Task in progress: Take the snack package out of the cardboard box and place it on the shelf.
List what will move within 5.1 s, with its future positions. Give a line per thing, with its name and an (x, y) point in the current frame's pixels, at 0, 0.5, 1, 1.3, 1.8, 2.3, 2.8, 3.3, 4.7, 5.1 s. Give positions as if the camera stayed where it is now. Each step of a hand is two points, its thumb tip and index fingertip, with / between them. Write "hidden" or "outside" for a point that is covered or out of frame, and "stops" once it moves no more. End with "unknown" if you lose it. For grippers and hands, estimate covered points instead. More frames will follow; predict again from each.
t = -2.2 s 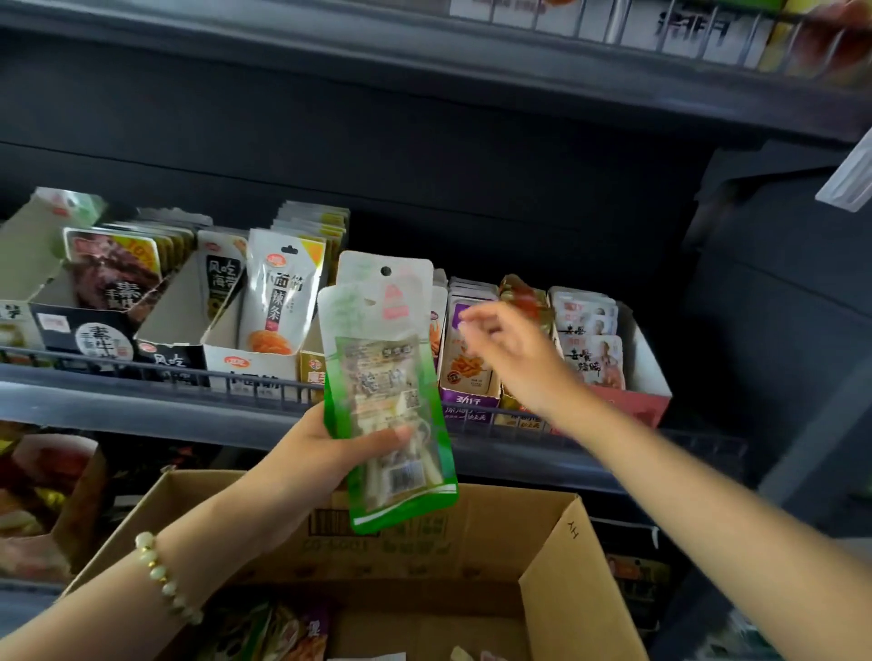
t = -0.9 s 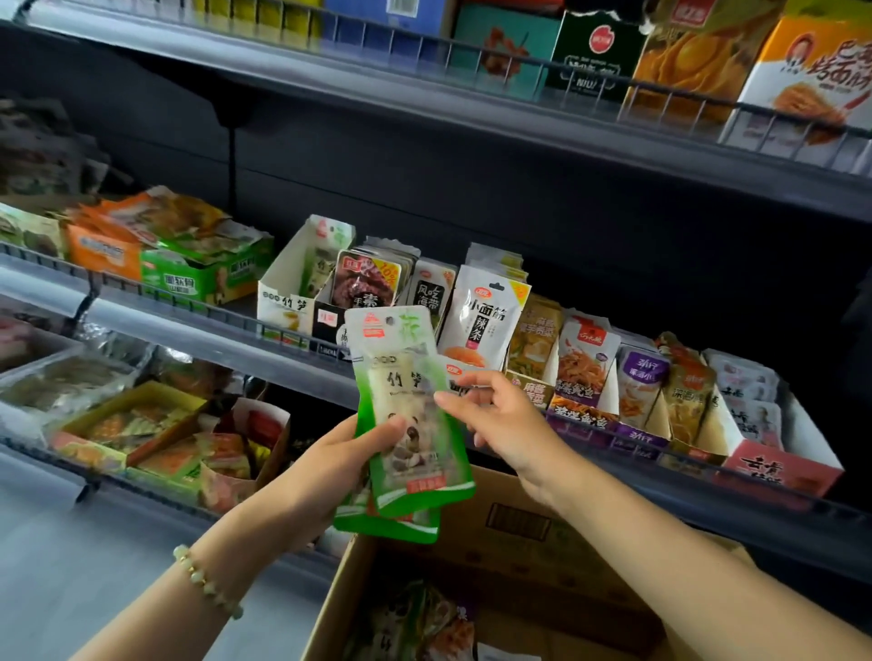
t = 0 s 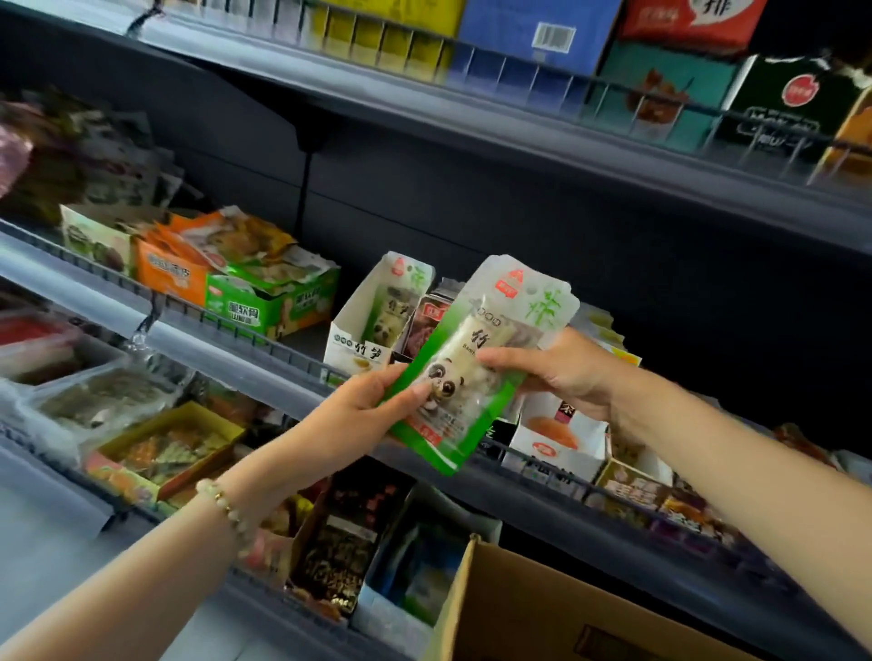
bunch of green bamboo shoot packets: (477, 361) (414, 265) (390, 307) (389, 305) (389, 296) stops
pair of yellow konjac snack packets: hidden hidden hidden hidden hidden hidden hidden outside (665, 613) outside
left hand: (426, 385)/(444, 384) (388, 341)/(383, 343) (386, 339)/(380, 344) (394, 347)/(387, 335) (467, 557)/(461, 495) (480, 649)/(467, 578) (483, 645)/(462, 574) (487, 654)/(461, 571) outside/(686, 659) outside
right hand: (479, 359)/(474, 340) (407, 259)/(416, 246) (407, 283)/(405, 266) (411, 270)/(409, 251) (534, 504)/(516, 452) outside outside outside outside outside

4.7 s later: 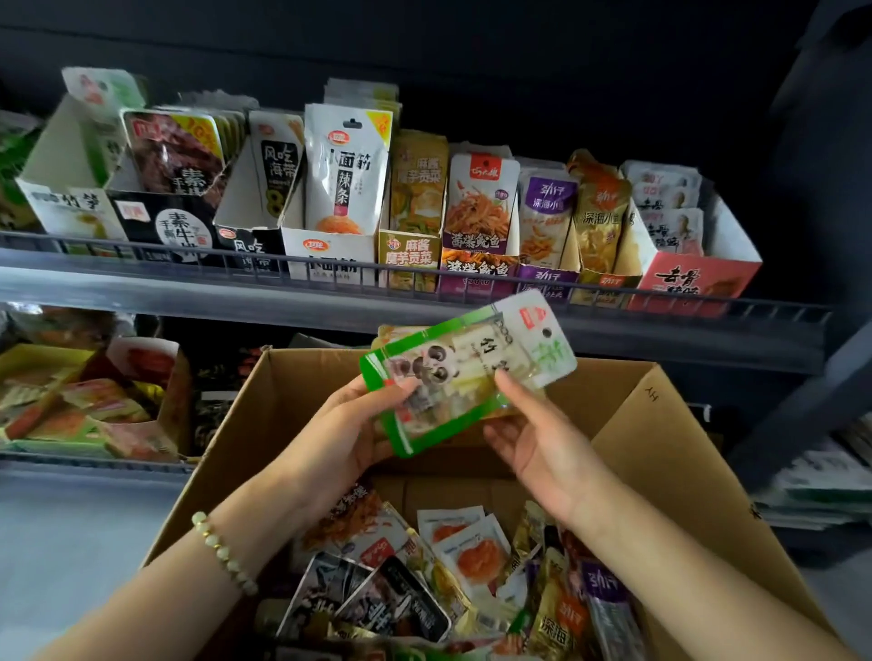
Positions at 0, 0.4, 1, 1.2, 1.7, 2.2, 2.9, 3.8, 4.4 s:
green bamboo shoot packet: (467, 372) (443, 407) (491, 414) (491, 372) (281, 268) (94, 59) (98, 140) (107, 132) (107, 132)
pair of yellow konjac snack packets: (402, 341) (374, 469) (410, 408) (399, 381) (120, 266) outside outside (249, 276) (421, 343)
left hand: (417, 387)/(433, 371) (433, 398)/(490, 420) (449, 469)/(460, 436) (432, 448)/(445, 407) (170, 312)/(194, 283) outside outside/(0, 244) (202, 247)/(252, 271) (421, 384)/(413, 318)
right hand: (496, 381)/(485, 372) (472, 388)/(457, 385) (484, 374)/(485, 368) (495, 325)/(497, 322) (321, 239)/(322, 224) (127, 37)/(147, 37) (113, 115)/(106, 85) (252, 257)/(263, 260) (408, 304)/(462, 243)

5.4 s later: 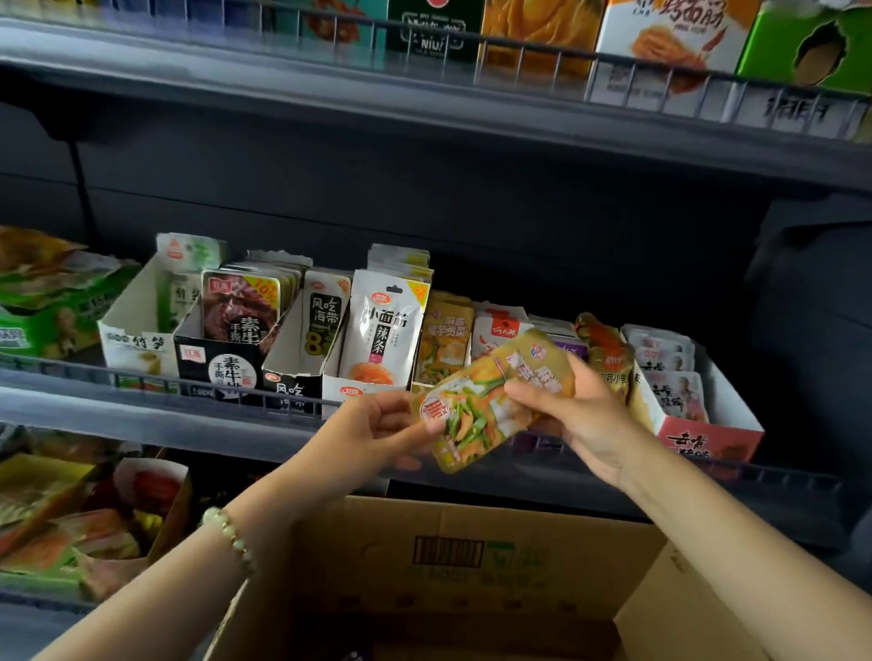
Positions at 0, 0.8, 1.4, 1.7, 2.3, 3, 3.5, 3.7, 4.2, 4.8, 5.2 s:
pair of yellow konjac snack packets: (493, 399) (443, 340) (440, 345) (443, 336) stops
pair of black vegetarian steak packets: hidden hidden hidden hidden outside outside outside (437, 659) (478, 562) (500, 630) (538, 606)
left hand: (437, 428)/(444, 414) (429, 361)/(428, 343) (426, 387)/(419, 379) (414, 394)/(408, 360) (256, 617)/(271, 557) (257, 615)/(269, 556) (256, 612)/(264, 556) (319, 595)/(309, 527) (466, 551)/(466, 534) (497, 600)/(490, 561) outside/(528, 648)
right hand: (508, 393)/(515, 357) (435, 341)/(441, 301) (442, 344)/(436, 293) (446, 358)/(441, 309) outside/(382, 656) outside outside (477, 614)/(491, 617) (523, 558)/(503, 543) (514, 557)/(498, 526) (555, 524)/(548, 512)

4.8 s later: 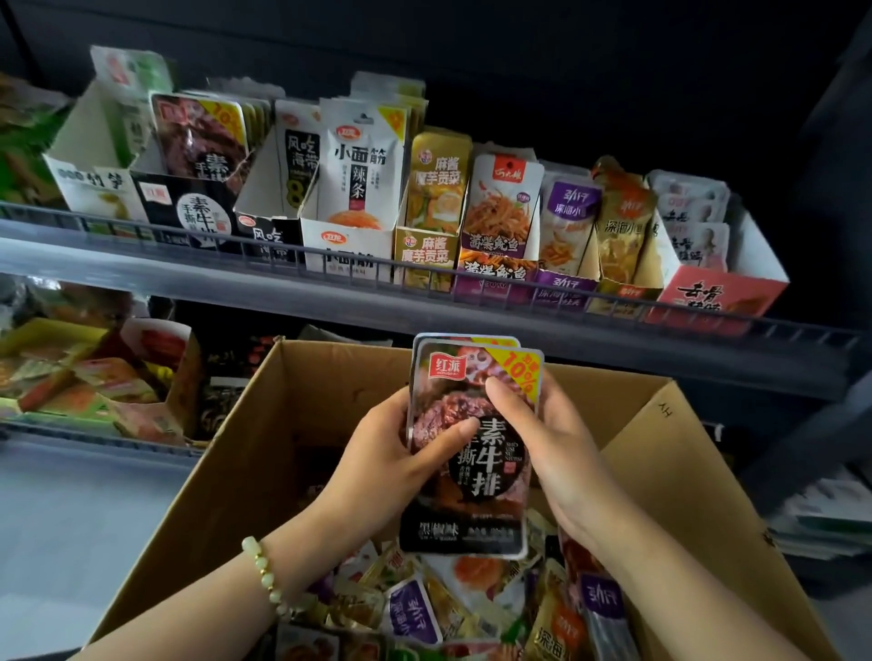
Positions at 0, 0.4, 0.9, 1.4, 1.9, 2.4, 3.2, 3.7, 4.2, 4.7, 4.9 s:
pair of black vegetarian steak packets: (471, 444) (513, 429) (492, 388) (408, 287) (212, 169) (166, 56) (195, 144) stops
left hand: (471, 421)/(469, 392) (505, 490)/(502, 466) (425, 384)/(435, 368) (328, 275)/(354, 266) (139, 197)/(130, 215) (143, 180)/(182, 157) (185, 212)/(199, 173) (231, 497)/(292, 432) (281, 549)/(304, 480) (269, 597)/(291, 523) (265, 626)/(283, 548)
right hand: (492, 385)/(481, 363) (539, 360)/(535, 352) (536, 380)/(526, 357) (462, 271)/(459, 257) (275, 158)/(292, 163) (183, 45)/(200, 38) (188, 118)/(190, 66) (373, 510)/(356, 473) (366, 608)/(374, 585) outside/(330, 636) outside

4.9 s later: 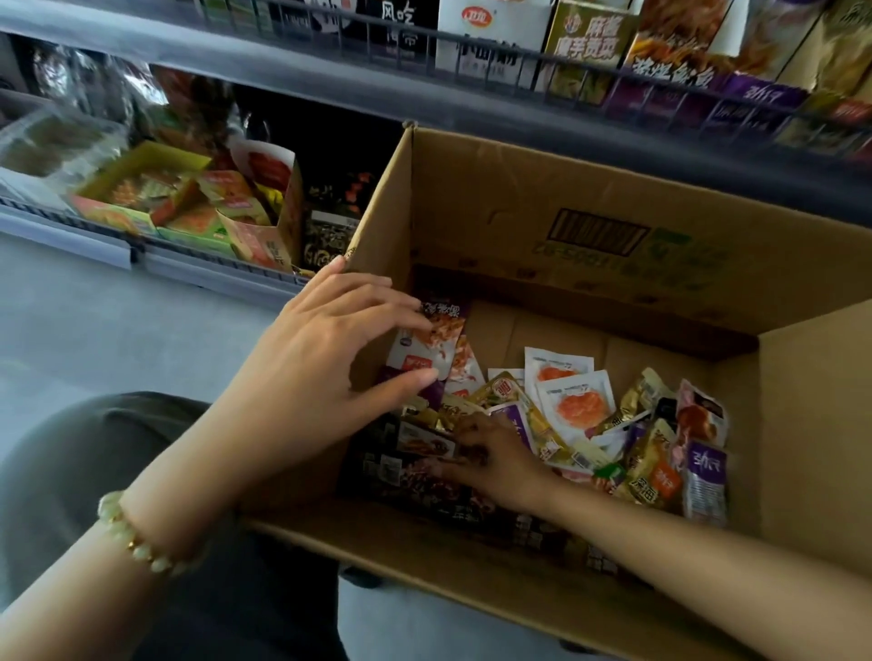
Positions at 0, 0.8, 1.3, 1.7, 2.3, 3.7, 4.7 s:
black vegetarian steak packet: (429, 488) (604, 308) (668, 297) (655, 221) (702, 225) (705, 274) outside
purple and white squid snack packet: hidden (552, 354) (649, 355) (667, 289) (640, 276) (646, 214) outside
white and purple fish snack packet: hidden (635, 251) (690, 220) (629, 142) (601, 192) (575, 224) (110, 16)
yellow konjac snack packet: hidden (693, 386) (725, 390) (659, 307) (634, 306) (624, 174) outside
left hand: (442, 371)/(437, 327) (598, 244)/(527, 133) (663, 276)/(646, 284) (638, 205)/(634, 209) (665, 255)/(658, 254) (661, 258)/(640, 230) (213, 20)/(208, 24)
right hand: (430, 466)/(438, 448) (628, 287)/(619, 290) (699, 236)/(676, 251) (710, 211)/(664, 204) (713, 216)/(701, 205) (712, 222)/(746, 145) outside

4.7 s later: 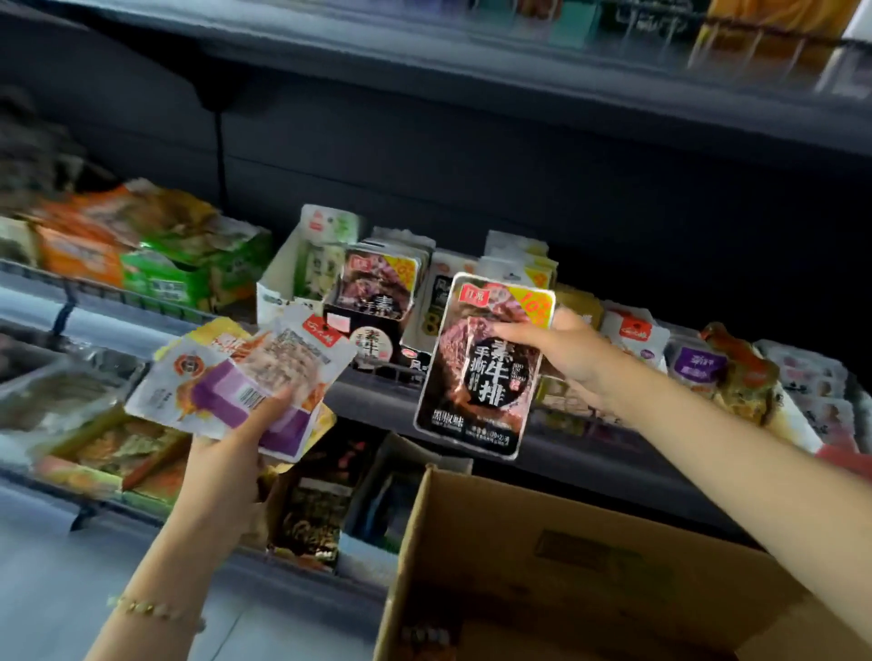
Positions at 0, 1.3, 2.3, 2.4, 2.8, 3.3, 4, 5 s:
black vegetarian steak packet: (485, 365) (371, 284) stops
purple and white squid snack packet: (289, 375) (375, 365) (543, 462) (559, 472) (594, 458) (698, 343) (623, 363) (651, 359)
white and purple fish snack packet: (204, 391) (295, 386) (462, 464) (476, 475) (525, 472) (529, 434) (555, 436) (651, 426)
yellow konjac snack packet: (232, 361) (322, 348) (474, 395) (482, 405) (526, 405) (526, 393) (539, 445) (573, 415)
left hand: (290, 396)/(277, 383) (373, 393)/(361, 357) (528, 480)/(518, 440) (538, 489)/(532, 449) (610, 521)/(566, 463) (557, 426)/(547, 411) (606, 458)/(549, 425) (599, 386)/(604, 403)
right hand: (488, 327)/(498, 322) (409, 327)/(413, 320) (536, 415)/(546, 370) (543, 432)/(544, 373) (591, 427)/(580, 392) (706, 339)/(724, 316) (625, 350)/(624, 318) (676, 459)/(654, 438)

